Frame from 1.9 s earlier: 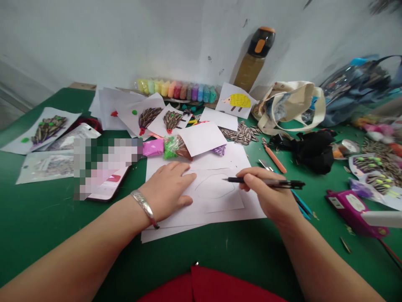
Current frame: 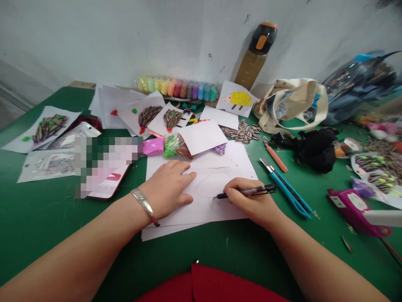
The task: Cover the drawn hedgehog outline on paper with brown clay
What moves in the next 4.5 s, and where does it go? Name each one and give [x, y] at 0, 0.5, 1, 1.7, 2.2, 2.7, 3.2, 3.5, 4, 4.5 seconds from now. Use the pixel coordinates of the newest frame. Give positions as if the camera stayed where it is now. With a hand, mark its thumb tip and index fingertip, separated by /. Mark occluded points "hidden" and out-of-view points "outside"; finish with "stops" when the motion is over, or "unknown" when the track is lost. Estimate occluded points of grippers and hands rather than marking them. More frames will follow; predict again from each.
black pen: [246, 192] [259, 183] [255, 182] [257, 183] [257, 180] [240, 204] [224, 211] [223, 212] [222, 214] [220, 221]
right hand: [228, 191]/[226, 199] [241, 185]/[240, 192] [239, 185]/[238, 192] [242, 186]/[241, 193] [242, 180]/[241, 188] [220, 200]/[213, 195] [209, 204]/[202, 196] [207, 206]/[200, 197] [207, 206]/[200, 198] [204, 215]/[196, 205]

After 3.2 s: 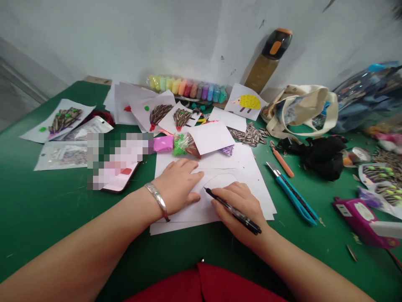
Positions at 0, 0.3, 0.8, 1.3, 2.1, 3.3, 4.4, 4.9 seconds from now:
black pen: [232, 211] [231, 212] [230, 213] [228, 219] [234, 215] [234, 218] stops
right hand: [217, 203]/[210, 194] [215, 205]/[209, 195] [214, 205]/[208, 197] [212, 213]/[204, 203] [218, 205]/[213, 200] [217, 207]/[210, 204] stops

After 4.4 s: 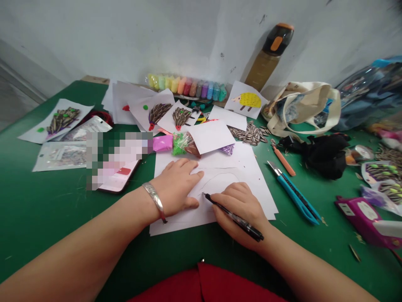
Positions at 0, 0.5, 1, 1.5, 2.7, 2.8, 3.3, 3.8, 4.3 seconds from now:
black pen: [233, 216] [232, 219] [233, 222] [277, 174] [272, 167] stops
blank white paper card: [211, 137] [211, 137] [211, 137] [211, 137] [211, 137] [211, 137] [212, 136] [218, 135] [203, 116]
packet of brown clay: [192, 147] [192, 147] [192, 147] [192, 147] [192, 147] [192, 146] [194, 145] [195, 143] [179, 135]
left hand: [198, 202]/[202, 177] [198, 201]/[202, 178] [197, 202]/[202, 177] [196, 200]/[202, 175] [199, 165]/[203, 159] [197, 160]/[202, 147] [188, 149]/[197, 142] [185, 147]/[194, 138] [178, 134]/[176, 126]
right hand: [216, 208]/[208, 202] [216, 209]/[209, 203] [215, 210]/[208, 203] [269, 173]/[259, 156] [251, 178]/[235, 172] [251, 176]/[238, 170] [251, 170]/[238, 166] [232, 142]/[223, 141] [217, 134]/[205, 116]

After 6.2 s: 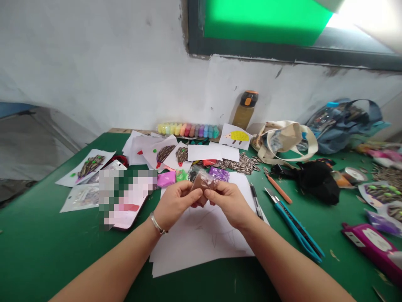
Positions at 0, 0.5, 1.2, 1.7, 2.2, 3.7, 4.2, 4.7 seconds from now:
packet of brown clay: [203, 186] [203, 193] [204, 201] [203, 200] [203, 201] [201, 207] stops
left hand: [205, 192]/[203, 196] [205, 193]/[205, 198] [206, 195]/[205, 201] [204, 194]/[203, 198] [203, 195]/[201, 202] [205, 197]/[204, 203] [207, 200]/[204, 207] [205, 203]/[203, 212]
right hand: [205, 192]/[204, 197] [205, 193]/[208, 198] [205, 196]/[211, 201] [205, 199]/[206, 201] [204, 196]/[211, 203] [204, 198]/[205, 199] [206, 200]/[207, 199] [207, 206]/[203, 187]

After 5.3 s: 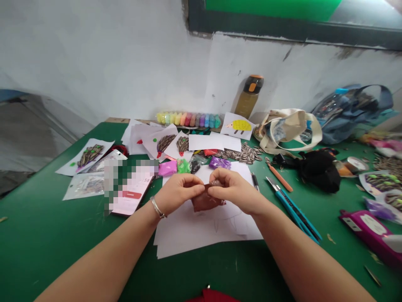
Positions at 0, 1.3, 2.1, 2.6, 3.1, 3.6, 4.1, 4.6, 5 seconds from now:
packet of brown clay: [207, 197] [206, 198] [205, 198] [207, 198] [208, 201] [206, 200] [203, 186] stops
left hand: [206, 188]/[206, 190] [207, 189]/[206, 193] [208, 191]/[207, 193] [208, 191]/[207, 193] [208, 192]/[207, 195] [207, 189]/[205, 192] [205, 185]/[202, 173] stops
right hand: [211, 191]/[211, 185] [215, 192]/[212, 197] [210, 193]/[209, 202] [212, 192]/[215, 202] [213, 194]/[214, 203] [208, 196]/[210, 201] [208, 189]/[209, 187] [209, 194]/[211, 195] [210, 193]/[212, 195]

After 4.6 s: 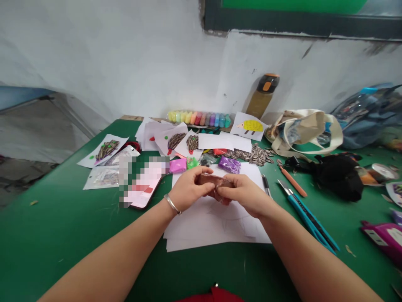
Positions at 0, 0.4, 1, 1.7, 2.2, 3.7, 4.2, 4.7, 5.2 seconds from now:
right hand: [219, 192]/[220, 193] [219, 191]/[222, 193] [223, 188]/[224, 191] [223, 186]/[224, 190] [224, 184]/[225, 194] [218, 186]/[218, 192] [219, 190]/[219, 193] [218, 185]/[219, 189] [220, 184]/[220, 186]

